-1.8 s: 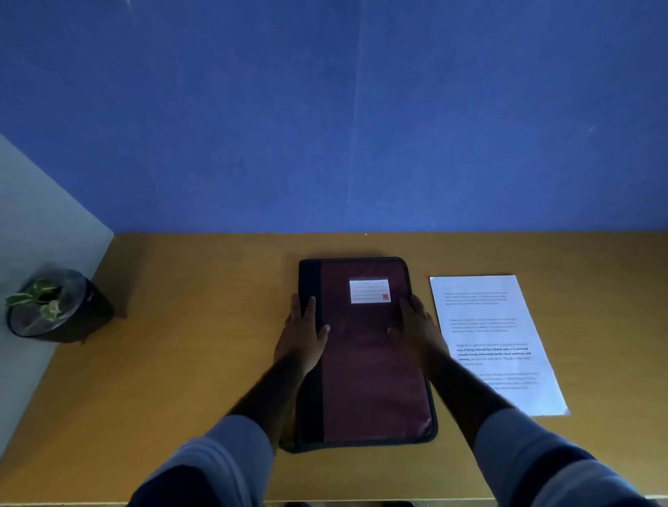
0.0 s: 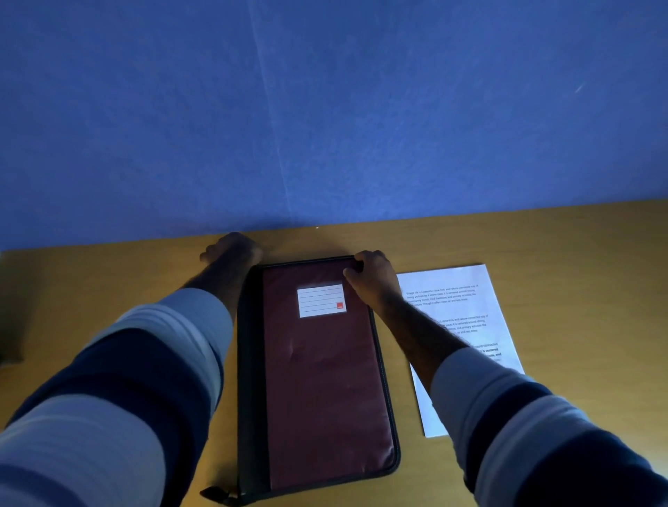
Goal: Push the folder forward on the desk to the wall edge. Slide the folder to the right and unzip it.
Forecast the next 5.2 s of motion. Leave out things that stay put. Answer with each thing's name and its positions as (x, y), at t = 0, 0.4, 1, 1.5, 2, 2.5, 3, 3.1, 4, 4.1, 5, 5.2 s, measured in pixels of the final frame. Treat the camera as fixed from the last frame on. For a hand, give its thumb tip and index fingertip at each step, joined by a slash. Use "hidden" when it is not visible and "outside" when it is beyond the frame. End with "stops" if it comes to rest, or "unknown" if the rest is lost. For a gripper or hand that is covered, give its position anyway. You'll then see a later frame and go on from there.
right hand: (349, 271)/(355, 268) (347, 270)/(355, 270) (351, 273)/(352, 261) (390, 267)/(378, 254) (375, 265)/(366, 262) (383, 283)/(378, 283) (394, 337)/(387, 338) (396, 354)/(389, 356) (400, 378)/(392, 375) (401, 378)/(393, 375) (411, 466)/(405, 459) (398, 491)/(392, 480)

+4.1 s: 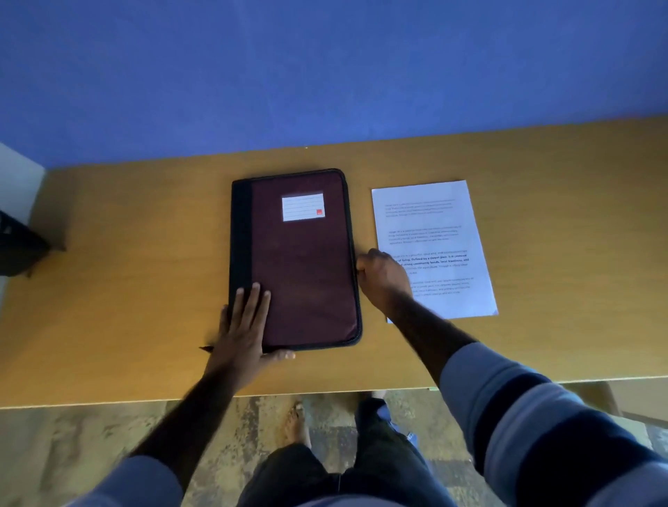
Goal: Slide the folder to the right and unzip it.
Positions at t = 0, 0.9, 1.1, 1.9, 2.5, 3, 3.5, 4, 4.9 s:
maroon zip folder: (294, 259) (290, 263) (288, 265) (284, 266) (285, 267) (284, 266) (287, 266) (273, 273) (252, 271)
left hand: (293, 351)/(264, 294) (290, 354)/(262, 297) (290, 354)/(262, 299) (278, 366)/(271, 357) (292, 368)/(285, 360) (282, 359)/(280, 365) (230, 371)/(222, 364) (192, 372)/(178, 362) (223, 359)/(218, 337)
right hand: (368, 272)/(363, 271) (371, 341)/(368, 337) (357, 358)/(354, 352) (299, 365)/(298, 360) (324, 349)/(328, 343) (323, 347)/(335, 339) (350, 321)/(356, 316) (352, 322)/(344, 321) (281, 298)/(281, 302)

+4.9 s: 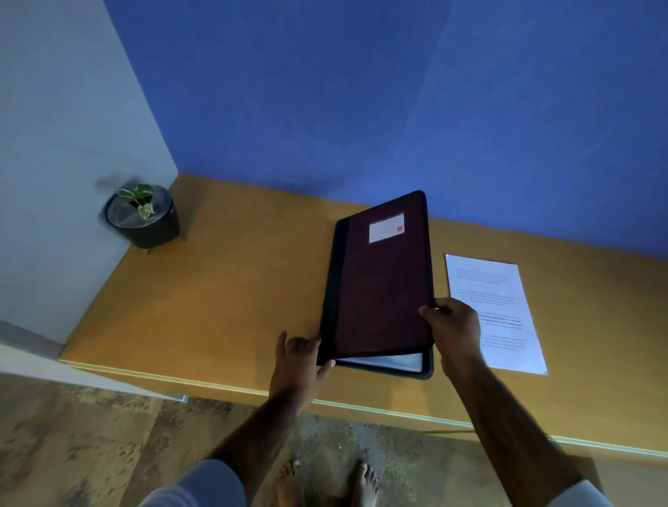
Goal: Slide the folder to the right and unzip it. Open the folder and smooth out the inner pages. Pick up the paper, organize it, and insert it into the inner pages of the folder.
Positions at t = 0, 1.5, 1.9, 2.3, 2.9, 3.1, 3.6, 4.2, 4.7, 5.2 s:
maroon zip folder: (378, 287) (324, 294) stops
printed white paper sheets: (495, 312) (495, 312) (495, 312) (495, 312) (495, 312) (495, 312) (495, 312) (489, 315) (497, 311) (511, 299)
left hand: (329, 359)/(319, 342) (253, 284)/(234, 256) (267, 312)/(245, 286) (271, 309)/(247, 285) (348, 329)/(334, 300) (358, 322)/(336, 302) (453, 338)/(450, 294) (462, 345)/(462, 296) (462, 344)/(463, 296) (484, 296)/(455, 270)
right hand: (421, 308)/(421, 310) (372, 349)/(396, 323) (376, 354)/(401, 328) (378, 357)/(404, 332) (384, 361)/(407, 333) (397, 353)/(408, 332) (501, 320)/(506, 302) (502, 288)/(510, 269) (510, 266)/(514, 267) (542, 305)/(534, 300)

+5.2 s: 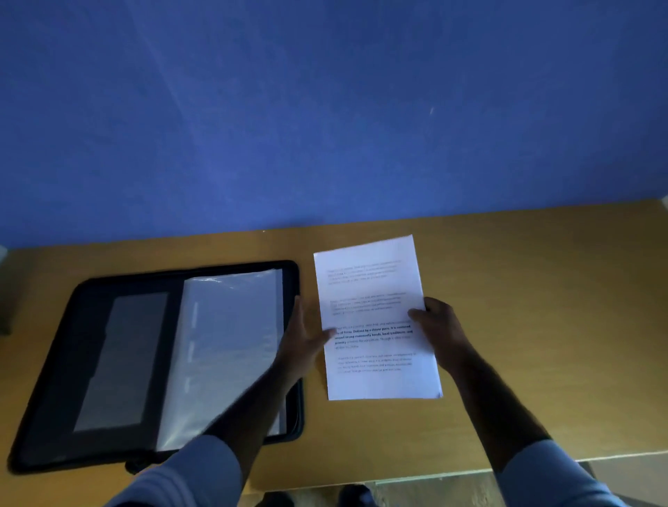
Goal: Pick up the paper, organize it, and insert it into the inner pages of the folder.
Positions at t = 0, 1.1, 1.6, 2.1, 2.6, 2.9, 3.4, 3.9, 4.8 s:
printed white paper sheets: (375, 319) (375, 293) (378, 296) (381, 297) (382, 302) (362, 310) (272, 296) (233, 210) (185, 187)
left hand: (338, 327)/(312, 297) (346, 292)/(351, 276) (349, 294)/(352, 275) (355, 293)/(355, 273) (352, 306)/(353, 288) (331, 304)/(335, 297) (228, 276)/(236, 275) (204, 289)/(207, 268) (207, 282)/(213, 283)
right hand: (413, 318)/(404, 313) (415, 296)/(410, 279) (424, 307)/(407, 283) (428, 304)/(412, 278) (428, 314)/(410, 295) (409, 323)/(398, 305) (322, 314)/(316, 319) (286, 222)/(284, 230) (239, 182)/(240, 190)

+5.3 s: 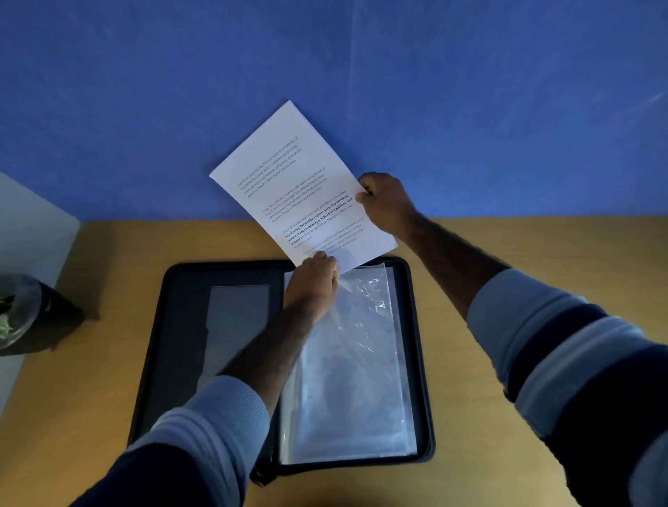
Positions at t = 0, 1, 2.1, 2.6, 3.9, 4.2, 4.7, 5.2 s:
printed white paper sheets: (304, 193) (306, 211) (319, 223) (325, 233) (339, 314) (340, 323) (345, 347) (345, 360)
left hand: (329, 275)/(332, 277) (373, 277)/(377, 277) (369, 254)/(371, 259) (334, 268)/(342, 271) (342, 260)/(344, 261) (345, 262)/(346, 264) (345, 263)/(348, 268) (350, 277)/(354, 265)
right hand: (362, 194)/(363, 201) (357, 210)/(358, 217) (371, 233)/(374, 236) (368, 244)/(368, 244) (371, 253)/(369, 250) (379, 271)/(379, 273) (382, 268)/(378, 264) (389, 261)/(388, 258)

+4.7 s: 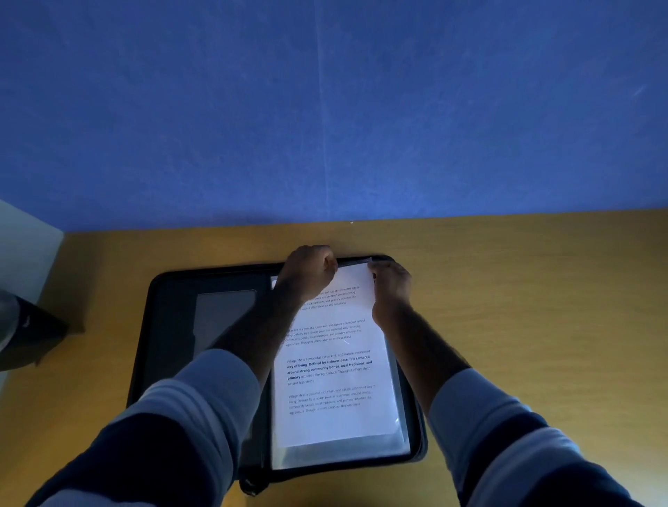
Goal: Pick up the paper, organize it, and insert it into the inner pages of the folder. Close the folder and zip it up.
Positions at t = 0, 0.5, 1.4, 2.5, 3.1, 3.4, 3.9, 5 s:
maroon zip folder: (272, 368) (272, 368) (272, 368) (272, 368) (270, 371) (243, 392) (283, 379) (347, 350)
printed white paper sheets: (332, 353) (333, 367) (332, 371) (332, 371) (332, 371) (332, 371) (332, 371) hidden
left hand: (330, 267)/(334, 273) (337, 282)/(341, 270) (308, 358)/(283, 326) (164, 403)/(131, 381) (116, 363)/(126, 377) (42, 365)/(112, 346) (190, 378)/(221, 346) (335, 391)/(317, 346)
right hand: (369, 272)/(365, 267) (376, 264)/(375, 261) (367, 289)/(376, 265) (352, 386)/(381, 349) (244, 397)/(285, 346) (138, 391)/(189, 330) (158, 348)/(200, 288) (408, 354)/(399, 330)

